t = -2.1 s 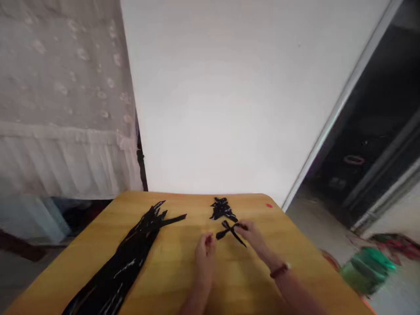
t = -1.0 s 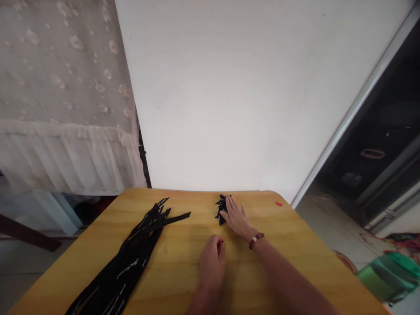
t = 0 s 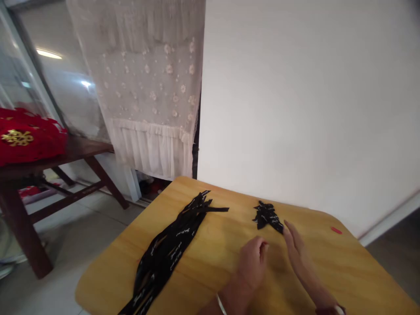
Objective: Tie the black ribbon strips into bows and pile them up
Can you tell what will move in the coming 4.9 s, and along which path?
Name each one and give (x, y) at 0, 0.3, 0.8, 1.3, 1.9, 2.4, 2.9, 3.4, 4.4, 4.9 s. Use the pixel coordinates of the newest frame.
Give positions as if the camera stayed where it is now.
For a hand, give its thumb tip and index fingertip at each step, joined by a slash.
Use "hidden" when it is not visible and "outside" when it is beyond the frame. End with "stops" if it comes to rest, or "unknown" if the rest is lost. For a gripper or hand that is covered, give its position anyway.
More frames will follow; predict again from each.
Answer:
black printed ribbon strip: hidden hidden (183, 219) (176, 206) (166, 218) (189, 221) (235, 227) (262, 250) (273, 245) (262, 238)
left hand: (264, 244)/(269, 245) (240, 238)/(243, 238) (184, 221)/(180, 218) (175, 206)/(174, 212) (170, 211)/(168, 216) unknown
right hand: (285, 230)/(284, 220) (280, 248)/(274, 243) (273, 253)/(268, 252) (272, 253)/(267, 251) (271, 254)/(267, 252) (272, 253)/(267, 253) (295, 244)/(285, 237) (279, 250)/(264, 243) (292, 241)/(288, 238) (287, 242)/(283, 239)

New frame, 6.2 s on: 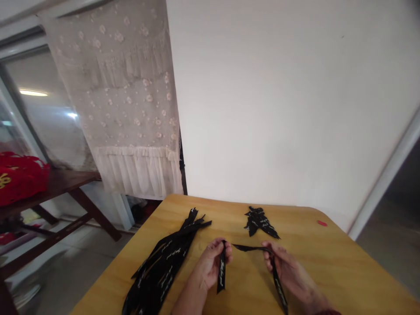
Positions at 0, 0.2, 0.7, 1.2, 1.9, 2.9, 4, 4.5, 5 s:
black printed ribbon strip: (246, 249) (247, 247) (246, 248) (247, 249) (247, 248) (248, 251) (254, 261) (250, 254) (253, 260)
left hand: (224, 245)/(222, 241) (223, 243)/(221, 240) (222, 243)/(220, 240) (222, 243)/(221, 239) (221, 242)/(220, 238) (227, 249)/(228, 239) (237, 257)/(237, 253) (235, 250)/(234, 245) (237, 253)/(238, 245)
right hand: (272, 246)/(265, 245) (272, 246)/(265, 245) (273, 249)/(266, 246) (275, 248)/(267, 246) (277, 253)/(269, 247) (274, 254)/(270, 244) (276, 258)/(271, 247) (275, 255)/(270, 245) (272, 253)/(271, 249)

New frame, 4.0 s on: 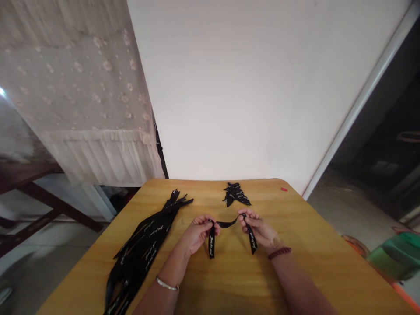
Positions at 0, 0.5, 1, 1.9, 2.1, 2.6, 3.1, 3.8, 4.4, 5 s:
black printed ribbon strip: (227, 225) (224, 220) (226, 224) (223, 224) (224, 222) (224, 223) (224, 223) (224, 226) (225, 230) (223, 234)
right hand: (245, 219)/(241, 212) (244, 217)/(240, 211) (242, 216)/(241, 213) (238, 215)/(238, 215) (239, 213)/(240, 213) (240, 214)/(240, 212) (240, 217)/(239, 214) (239, 220)/(237, 216) (236, 221)/(234, 220) (227, 221)/(227, 226)

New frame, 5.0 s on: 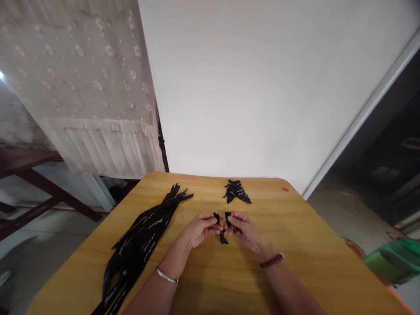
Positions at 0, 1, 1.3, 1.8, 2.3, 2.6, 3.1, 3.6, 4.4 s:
black printed ribbon strip: (223, 230) (221, 228) (221, 229) (220, 222) (220, 225) (221, 228) (219, 225) (219, 223) (216, 221)
left hand: (218, 220)/(221, 220) (221, 222)/(222, 222) (220, 222)/(221, 220) (221, 217)/(219, 219) (217, 218)/(218, 222) (221, 229)/(221, 227) (221, 225)/(219, 224) (221, 224)/(217, 222) (219, 219)/(218, 224)
right hand: (228, 218)/(227, 222) (220, 223)/(218, 213) (219, 227)/(215, 220) (221, 216)/(223, 222) (224, 219)/(225, 223) (222, 222)/(223, 227) (222, 221)/(222, 224) (223, 220)/(220, 223) (219, 223)/(215, 228)

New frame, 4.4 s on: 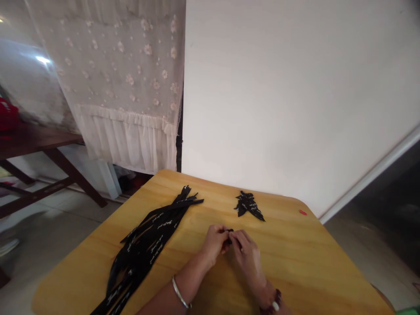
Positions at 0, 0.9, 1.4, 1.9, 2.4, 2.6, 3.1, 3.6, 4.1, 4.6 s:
black printed ribbon strip: (229, 234) (231, 232) (227, 233) (238, 231) (236, 230) (235, 232) (236, 231) (234, 229) (239, 229) (233, 229)
left hand: (232, 232)/(230, 237) (230, 227)/(228, 228) (226, 222)/(224, 224) (223, 218)/(221, 219) (234, 226)/(238, 230) (233, 224)/(236, 233) (234, 228)/(233, 232) (232, 226)/(228, 229) (230, 223)/(231, 220) (235, 231)/(231, 228)
right hand: (233, 237)/(227, 241) (234, 235)/(234, 240) (233, 238)/(230, 237) (243, 231)/(247, 233) (239, 228)/(242, 234) (239, 227)/(241, 235) (243, 226)/(243, 236) (238, 229)/(239, 237) (242, 228)/(243, 231) (243, 227)/(240, 233)

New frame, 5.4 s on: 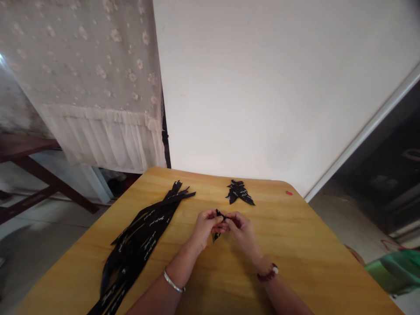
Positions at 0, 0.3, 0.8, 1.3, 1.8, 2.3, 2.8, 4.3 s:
black printed ribbon strip: (221, 218) (221, 220) (220, 221) (228, 220) (230, 216) (225, 215) (228, 214) (227, 218)
left hand: (225, 217)/(223, 217) (222, 212)/(220, 215) (219, 211)/(217, 216) (223, 215)/(223, 216) (233, 226)/(232, 213) (224, 216)/(224, 215) (225, 217)/(224, 212) (226, 219)/(225, 215)
right hand: (227, 219)/(226, 218) (228, 218)/(229, 223) (229, 216)/(231, 224) (229, 217)/(231, 222) (237, 213)/(231, 217) (240, 212)/(235, 212) (233, 214)/(234, 218) (233, 217)/(231, 212)

